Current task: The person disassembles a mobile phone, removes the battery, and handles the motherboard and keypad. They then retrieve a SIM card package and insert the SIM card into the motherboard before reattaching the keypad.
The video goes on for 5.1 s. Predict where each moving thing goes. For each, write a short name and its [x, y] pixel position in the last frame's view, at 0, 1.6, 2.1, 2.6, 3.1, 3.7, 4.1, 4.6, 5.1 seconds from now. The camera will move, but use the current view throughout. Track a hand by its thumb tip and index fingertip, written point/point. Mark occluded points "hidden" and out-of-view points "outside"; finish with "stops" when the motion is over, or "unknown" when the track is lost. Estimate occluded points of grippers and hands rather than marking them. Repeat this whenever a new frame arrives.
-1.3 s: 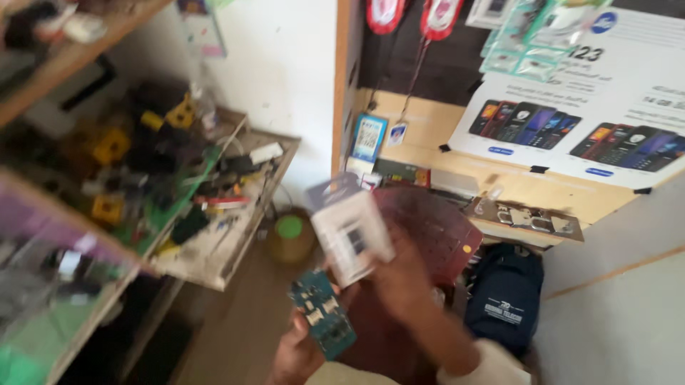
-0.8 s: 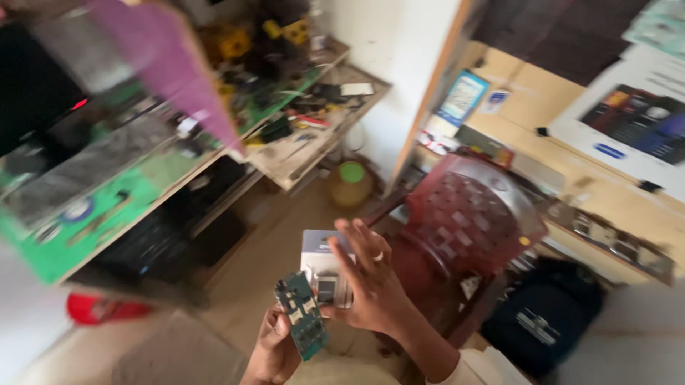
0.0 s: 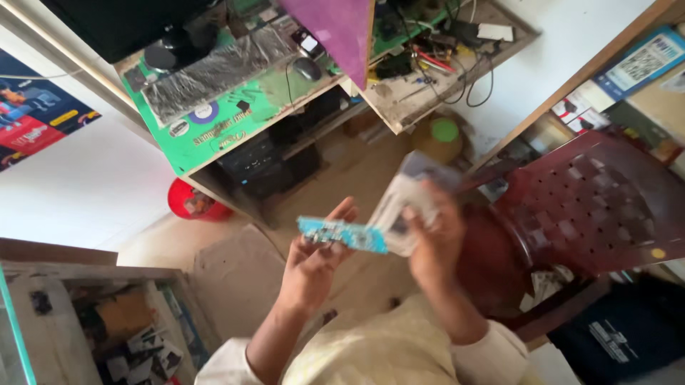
green phone motherboard with screen: [342, 235] [439, 167] [433, 159] [440, 176] [446, 177] [346, 251] [237, 337] outside outside
white and grey blister package: [413, 203] hidden outside outside hidden hidden hidden hidden hidden
yellow and blue battery package: hidden hidden hidden hidden [518, 126] [377, 226] [260, 318] outside outside
black phone battery with white label: hidden hidden hidden hidden [494, 164] [392, 198] [280, 268] [182, 372] outside
left hand: [335, 248]/[344, 221] [435, 160]/[452, 147] [434, 156]/[454, 145] [449, 154]/[459, 162] [472, 167]/[463, 172] [368, 233]/[366, 240] [246, 322]/[244, 329] outside outside

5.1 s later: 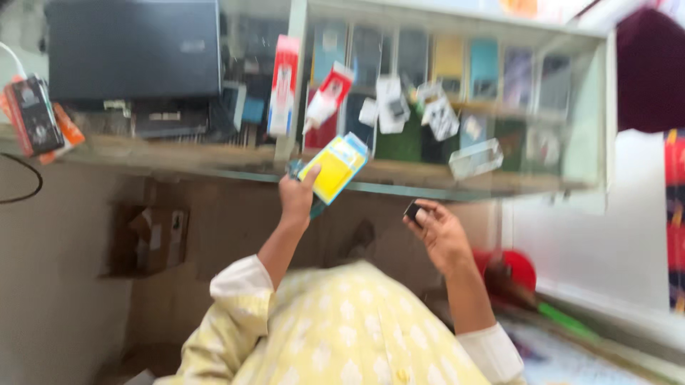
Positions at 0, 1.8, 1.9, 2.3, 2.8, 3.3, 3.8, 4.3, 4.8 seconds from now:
green phone motherboard with screen: [304, 187] [304, 97] [306, 98] [325, 102] [374, 111] [375, 104] [375, 104] [372, 108] [378, 114]
black phone battery with white label: [414, 213] hidden hidden [431, 191] [422, 133] [392, 125] [390, 133] [387, 142] [393, 141]
left hand: [320, 148]/[315, 154] [260, 57]/[321, 70] [261, 59]/[321, 71] [274, 70]/[336, 75] [320, 78]/[384, 78] [320, 75]/[389, 81] [327, 83]/[400, 94] [337, 96]/[400, 104] [339, 99]/[405, 107]

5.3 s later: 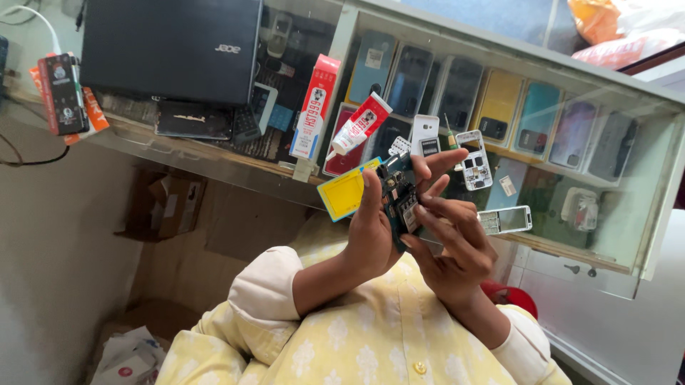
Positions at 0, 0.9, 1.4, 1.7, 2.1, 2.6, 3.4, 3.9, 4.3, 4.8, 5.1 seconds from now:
green phone motherboard with screen: [399, 200] [424, 203] [412, 227] [411, 224] [400, 198] [406, 181] [410, 212] [424, 215] [469, 237] [476, 321] outside
black phone battery with white label: [410, 213] [430, 263] [420, 256] [417, 249] [405, 222] hidden hidden hidden hidden hidden hidden
left hand: [358, 168]/[424, 183] [391, 184]/[451, 216] [374, 182]/[438, 216] [377, 190]/[433, 217] [399, 185]/[411, 183] [423, 169]/[416, 166] [412, 233]/[412, 169] [428, 236]/[431, 174] [471, 260]/[485, 197] [468, 339]/[525, 300] outside
right hand: [401, 233]/[422, 208] [415, 287]/[438, 257] [405, 277]/[433, 251] [403, 265]/[428, 242] [406, 231]/[414, 207] [412, 213]/[422, 195] [412, 226]/[409, 222] [431, 230]/[423, 220] [480, 254]/[470, 240] [480, 341]/[477, 324] outside

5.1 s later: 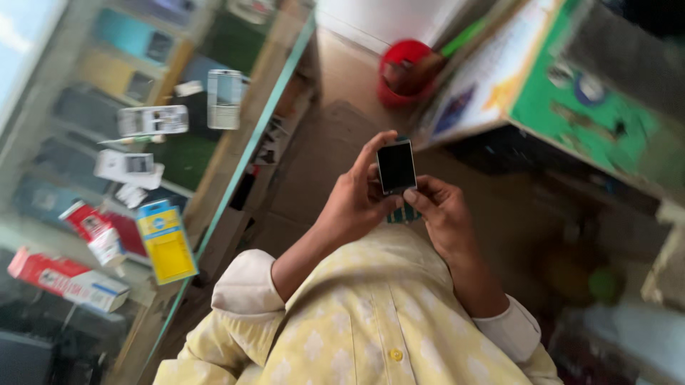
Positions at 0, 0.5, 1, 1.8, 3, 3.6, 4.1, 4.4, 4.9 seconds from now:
green phone motherboard with screen: [398, 180] [520, 215] [582, 242] [587, 230] [610, 249] [607, 255] [596, 256] [594, 260] [584, 261]
black phone battery with white label: hidden hidden hidden [604, 246] hidden hidden [673, 293] [681, 307] [602, 280]
left hand: [397, 201]/[388, 132] [519, 237]/[519, 171] [581, 263]/[581, 199] [598, 254]/[586, 185] [618, 280]/[612, 206] [615, 285]/[607, 212] [601, 281]/[569, 205] [598, 285]/[567, 209] [592, 292]/[581, 222]
right hand: [411, 193]/[404, 184] [518, 235]/[516, 222] [581, 261]/[572, 237] [615, 249]/[600, 236] [609, 271]/[592, 269] [602, 275]/[590, 272] [649, 297]/[637, 292] [653, 301]/[642, 298] [575, 279]/[568, 276]

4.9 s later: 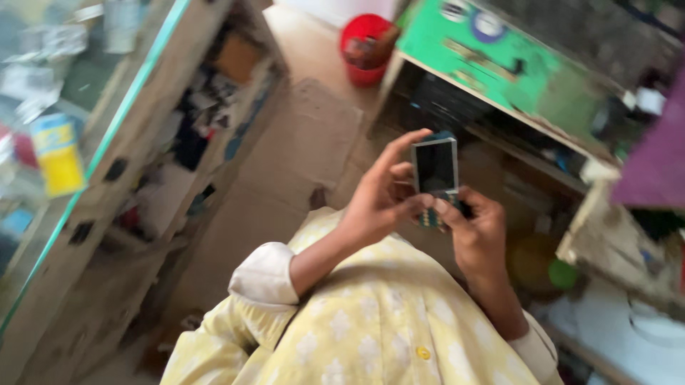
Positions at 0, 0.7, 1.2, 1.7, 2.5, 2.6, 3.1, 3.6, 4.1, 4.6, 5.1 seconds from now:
green phone motherboard with screen: [437, 179] [229, 144] [81, 151] [16, 122] outside outside outside outside outside outside outside
black phone battery with white label: [463, 205] [267, 146] [129, 122] [59, 73] [121, 69] [134, 82] [103, 82] [65, 81] [19, 80] stops
black and silver Samsung battery: hidden [42, 77] [42, 77] [42, 77] [42, 77] [42, 77] [42, 77] [56, 79] [8, 66] outside outside
left hand: [431, 204]/[422, 130] [242, 143]/[200, 119] [53, 158]/[35, 123] outside outside outside outside outside outside outside outside
right hand: [437, 203]/[434, 204] [246, 154]/[256, 150] [131, 149]/[101, 136] [78, 101]/[31, 98] [116, 76]/[110, 68] [129, 87]/[126, 80] [62, 88]/[44, 63] [62, 91]/[45, 67] [20, 72]/[6, 57] outside outside

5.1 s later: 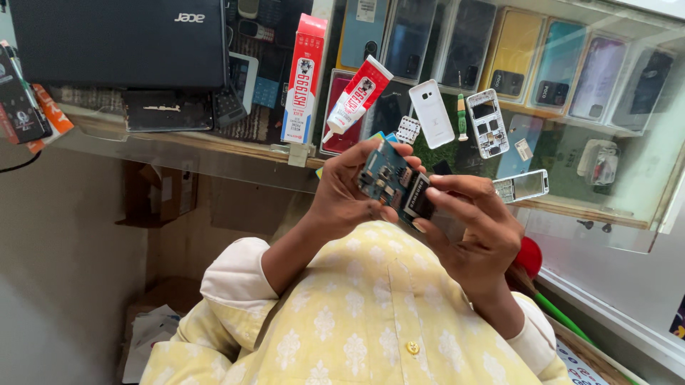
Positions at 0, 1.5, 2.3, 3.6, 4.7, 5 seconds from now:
green phone motherboard with screen: [396, 187] [386, 181] [384, 180] [431, 206] [442, 211] [442, 210]
black phone battery with white label: [442, 168] [442, 168] [440, 174] [461, 216] [558, 221] [560, 222]
black and silver Samsung battery: [417, 197] [449, 133] stops
left hand: [390, 215]/[395, 149] [358, 183]/[402, 138] [360, 185]/[398, 137] [427, 240]/[442, 169] [411, 212]/[452, 163] [407, 206]/[450, 162]
right hand: [414, 220]/[434, 191] outside [433, 181]/[452, 171] [453, 230]/[475, 222] [576, 248]/[554, 223] [582, 250]/[551, 220]

